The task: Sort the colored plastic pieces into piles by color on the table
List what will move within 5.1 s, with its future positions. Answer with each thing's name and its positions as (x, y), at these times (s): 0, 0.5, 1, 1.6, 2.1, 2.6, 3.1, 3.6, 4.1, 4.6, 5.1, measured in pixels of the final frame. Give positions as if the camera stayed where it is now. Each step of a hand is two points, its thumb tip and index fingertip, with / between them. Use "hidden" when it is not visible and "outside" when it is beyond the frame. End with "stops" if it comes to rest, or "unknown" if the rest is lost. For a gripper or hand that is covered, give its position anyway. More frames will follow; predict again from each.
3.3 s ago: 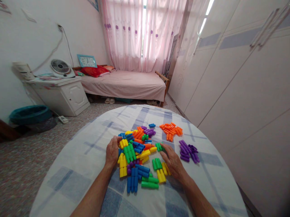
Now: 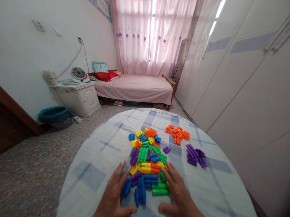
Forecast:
heap of mixed-color plastic pieces: (145, 164) (145, 150) (144, 150) (145, 150) (144, 152) (147, 155) stops
small orange plastic piece: hidden hidden hidden hidden hidden hidden (168, 139) (167, 139) (165, 139) (167, 132) (169, 133)
left hand: (134, 203)/(130, 168) (142, 169)/(138, 147) (131, 139)/(132, 134) (136, 134)/(138, 131) (136, 134)/(139, 131) unknown
right hand: (160, 207)/(163, 169) (150, 166)/(153, 149) (155, 147)/(153, 142) (150, 129)/(151, 125) (151, 149)/(149, 139) (158, 175)/(163, 152) (158, 165)/(165, 150) (158, 140)/(159, 135) (166, 142)/(163, 142) (166, 138)/(163, 135) (166, 143)/(164, 141)

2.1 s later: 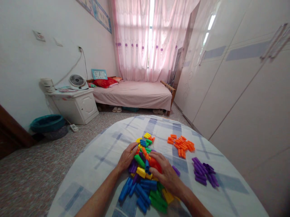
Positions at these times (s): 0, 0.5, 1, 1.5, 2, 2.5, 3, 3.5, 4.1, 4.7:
small orange plastic piece: hidden hidden (171, 153) (170, 153) (169, 153) (169, 144) (172, 145) stops
orange plastic piece: hidden hidden hidden hidden (164, 169) (164, 169) (164, 169) (165, 168) (169, 172) (178, 158)
right hand: (153, 167)/(150, 155) (162, 199)/(167, 169) (162, 185)/(169, 166) (161, 154)/(161, 147) (170, 156)/(166, 156) (168, 150)/(165, 147) (170, 157)/(167, 155) (167, 171)/(166, 167) (169, 174)/(170, 172) (176, 166)/(173, 161)

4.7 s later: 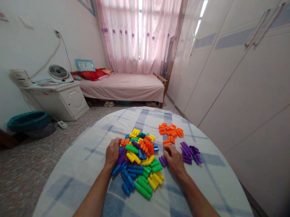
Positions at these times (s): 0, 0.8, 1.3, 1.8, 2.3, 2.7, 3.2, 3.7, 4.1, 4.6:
orange plastic piece: (167, 143) (162, 137) stops
short purple plastic piece: (163, 161) (178, 160) (181, 161) (184, 161) stops
long purple plastic piece: hidden hidden hidden hidden (122, 157) (122, 157) (122, 157) (120, 156) (121, 156) (144, 151)
left hand: (117, 138)/(123, 141) (117, 139)/(123, 140) (117, 139)/(123, 140) (117, 139)/(123, 141) (119, 139)/(124, 140) (119, 139)/(124, 141) (120, 139)/(124, 141) (123, 158)/(123, 152) (123, 158)/(124, 153) (144, 154)/(147, 147)
right hand: (165, 150)/(163, 147) (175, 159)/(172, 155) (174, 156)/(171, 155) (155, 142)/(151, 138) (157, 149)/(154, 147) (156, 144)/(152, 145) (159, 145)/(156, 144) (162, 151)/(158, 148) (159, 152)/(156, 149) (163, 150)/(158, 148)

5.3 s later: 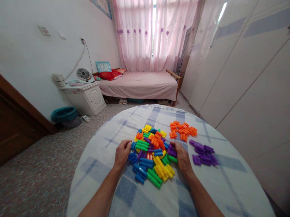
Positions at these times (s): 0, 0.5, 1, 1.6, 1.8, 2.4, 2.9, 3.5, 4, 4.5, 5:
long purple plastic piece: (172, 151) (176, 153) (201, 146) (201, 147) (206, 150) stops
green three-tube plastic piece: (142, 145) (142, 145) (142, 145) (142, 145) (142, 145) (142, 145) (142, 145) (142, 145) (142, 145) (144, 146) (148, 148)
left hand: (131, 142)/(133, 142) (133, 142)/(134, 141) (133, 142)/(135, 142) (133, 143)/(135, 143) (133, 143)/(135, 142) (133, 142)/(135, 142) (133, 142)/(135, 143) (133, 143)/(135, 143) (137, 146)/(140, 144) (143, 153)/(141, 141) (144, 152)/(144, 142)
right hand: (177, 144)/(170, 143) (173, 156)/(171, 146) (196, 144)/(200, 137) (197, 146)/(196, 143) (187, 151)/(184, 150) (178, 138)/(176, 137) (172, 136)/(170, 133) (168, 151)/(166, 146) (170, 148)/(167, 148) (172, 148)/(168, 148) (172, 148)/(168, 148)

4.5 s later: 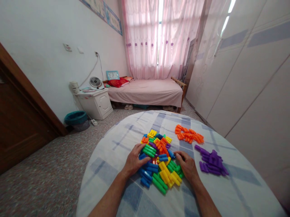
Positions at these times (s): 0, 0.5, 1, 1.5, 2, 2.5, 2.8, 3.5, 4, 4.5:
green three-tube plastic piece: (150, 151) (154, 153) (160, 156) (163, 156) (155, 154) (134, 142) stops
blue plastic piece: (142, 157) (145, 156) (146, 157) (146, 157) (147, 158) (129, 145) (132, 147) (132, 150) (132, 151) hidden
left hand: (148, 157)/(147, 145) (150, 156)/(149, 146) (160, 163)/(161, 152) (161, 161)/(163, 152) (152, 155)/(153, 153) (133, 142)/(132, 140) (136, 147)/(133, 143) (136, 148)/(133, 147) (135, 149)/(134, 145) (135, 148)/(133, 144)

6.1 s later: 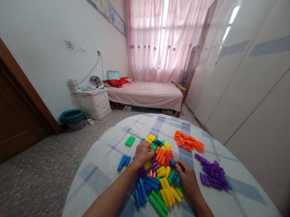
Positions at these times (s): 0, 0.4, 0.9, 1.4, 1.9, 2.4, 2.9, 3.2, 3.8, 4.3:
small green plastic piece: hidden (139, 137) (132, 138) (132, 138) (132, 138) (132, 138) (132, 138) (132, 138) (132, 138) hidden
yellow plastic piece: (151, 137) (151, 137) (151, 137) (151, 137) (152, 137) (149, 130) (150, 130) (150, 128) stops
yellow plastic piece: (149, 140) (149, 140) (149, 140) (149, 139) (149, 137) hidden hidden hidden (152, 124) (152, 124)
green two-tube plastic piece: hidden hidden hidden hidden hidden (153, 137) (153, 137) (153, 137) (153, 137) (145, 133)
left hand: (150, 151)/(151, 150) (137, 140)/(137, 140) (133, 139)/(133, 135) (150, 144)/(153, 136) (151, 140)/(152, 135) (150, 133)/(149, 129) (150, 134)/(150, 130) (151, 130)/(151, 127) (152, 139)/(155, 135) (145, 135)/(146, 132)

